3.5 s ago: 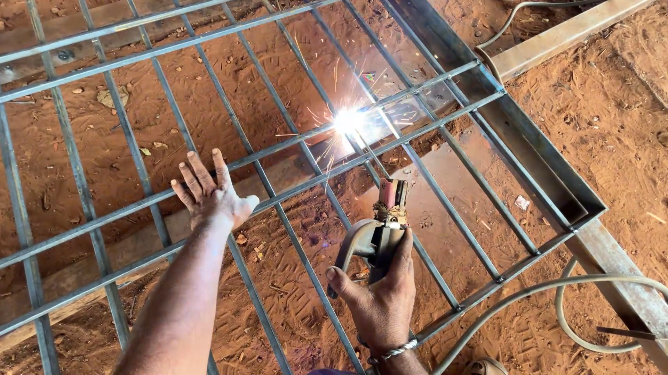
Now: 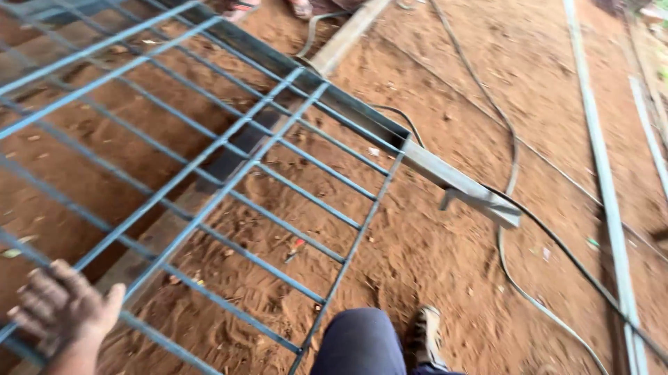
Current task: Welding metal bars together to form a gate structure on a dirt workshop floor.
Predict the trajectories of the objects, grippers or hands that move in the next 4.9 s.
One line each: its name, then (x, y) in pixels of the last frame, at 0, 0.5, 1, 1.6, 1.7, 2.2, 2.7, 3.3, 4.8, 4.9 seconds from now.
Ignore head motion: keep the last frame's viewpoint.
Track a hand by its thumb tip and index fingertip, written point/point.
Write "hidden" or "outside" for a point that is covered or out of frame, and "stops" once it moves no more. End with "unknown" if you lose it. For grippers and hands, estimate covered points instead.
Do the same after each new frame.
welding electrode holder with rod and cable: hidden hidden (422, 208) (302, 295) (302, 293) (296, 286) (292, 285) (290, 283) (246, 251) (244, 253)
left hand: (121, 285)/(51, 261) (120, 282)/(48, 262) (152, 275)/(87, 249) (158, 274)/(93, 247) stops

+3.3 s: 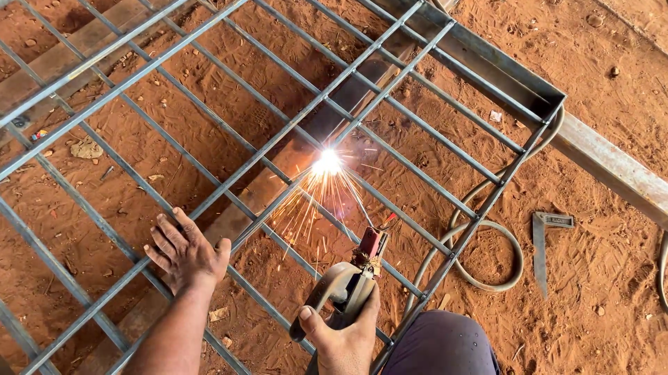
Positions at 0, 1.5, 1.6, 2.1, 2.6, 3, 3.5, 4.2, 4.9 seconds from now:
welding electrode holder with rod and cable: (353, 286) (309, 244) (307, 246) (305, 246) (304, 245) (307, 246) (351, 332) (337, 327) (334, 327)
right hand: (305, 309)/(358, 273) (276, 247)/(322, 235) (273, 248)/(319, 235) (266, 251)/(305, 230) (267, 250)/(308, 230) (274, 253)/(314, 233) (327, 359)/(371, 322) (306, 351)/(349, 312) (301, 353)/(339, 310)

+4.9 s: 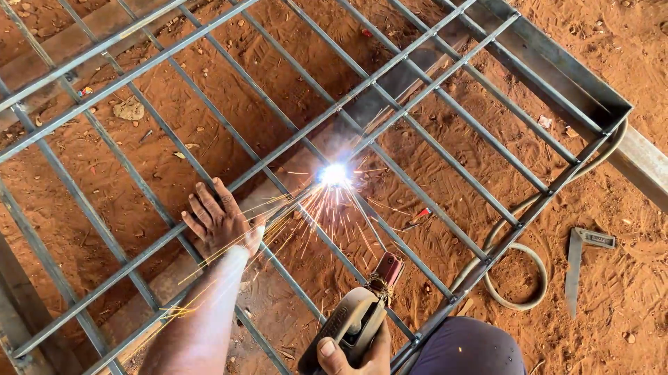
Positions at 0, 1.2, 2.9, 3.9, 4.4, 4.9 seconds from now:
welding electrode holder with rod and cable: (360, 318) (350, 297) (314, 266) (363, 345) (352, 336) (346, 332)
left hand: (260, 217)/(212, 178) (261, 218)/(212, 178) (258, 217)/(211, 178) (247, 219)/(210, 183) (230, 234)/(194, 197) (229, 234)/(193, 197)
right hand: (327, 339)/(365, 301) (313, 323)/(363, 279) (266, 286)/(327, 248) outside/(364, 329) (336, 371)/(361, 322) (330, 365)/(350, 323)

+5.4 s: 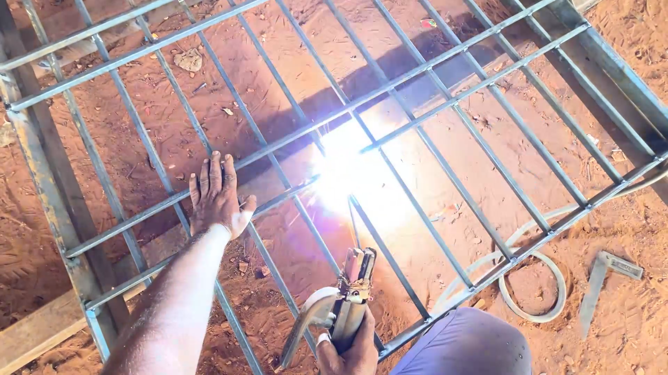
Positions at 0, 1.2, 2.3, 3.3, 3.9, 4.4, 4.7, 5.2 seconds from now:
welding electrode holder with rod and cable: (350, 307) (345, 303) (320, 259) (318, 257) (324, 270) (340, 334) (327, 338) (322, 329)
left hand: (252, 198)/(225, 154) (251, 199)/(223, 156) (252, 204)/(226, 160) (253, 206)/(224, 158) (248, 207)/(224, 161) (239, 203)/(217, 166) (225, 207)/(191, 172) (225, 208)/(191, 171)
right hand: (329, 334)/(357, 299) (327, 332)/(352, 296) (292, 279)/(320, 250) (292, 278)/(315, 252) (298, 292)/(322, 264) outside/(336, 344) (308, 374)/(324, 329) (302, 362)/(318, 317)

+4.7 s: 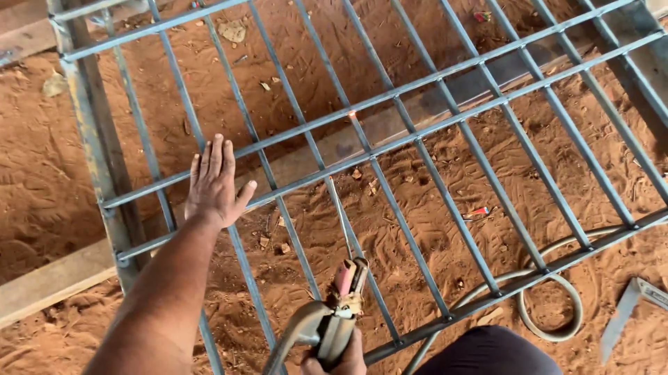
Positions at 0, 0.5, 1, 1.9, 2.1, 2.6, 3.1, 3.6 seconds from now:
welding electrode holder with rod and cable: (338, 321) (334, 312) (332, 308) (327, 307) (327, 306) (332, 298) (311, 252) (310, 248)
right hand: (316, 352)/(337, 312) (311, 340)/(332, 300) (310, 340)/(328, 307) (304, 337)/(326, 305) (305, 338)/(326, 303) (299, 327)/(325, 283) (286, 279)/(303, 254) (284, 271)/(301, 249)

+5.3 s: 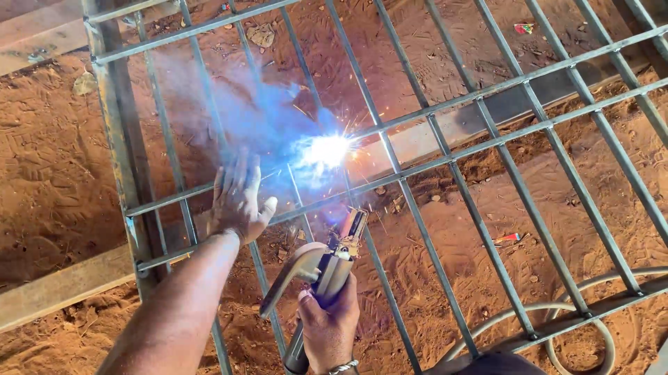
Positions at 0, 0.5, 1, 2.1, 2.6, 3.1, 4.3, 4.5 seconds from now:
welding electrode holder with rod and cable: (332, 271) hidden hidden outside outside hidden (435, 303) (432, 293)
left hand: (272, 202)/(253, 154) (268, 188)/(249, 148) (280, 215)/(267, 180) unknown

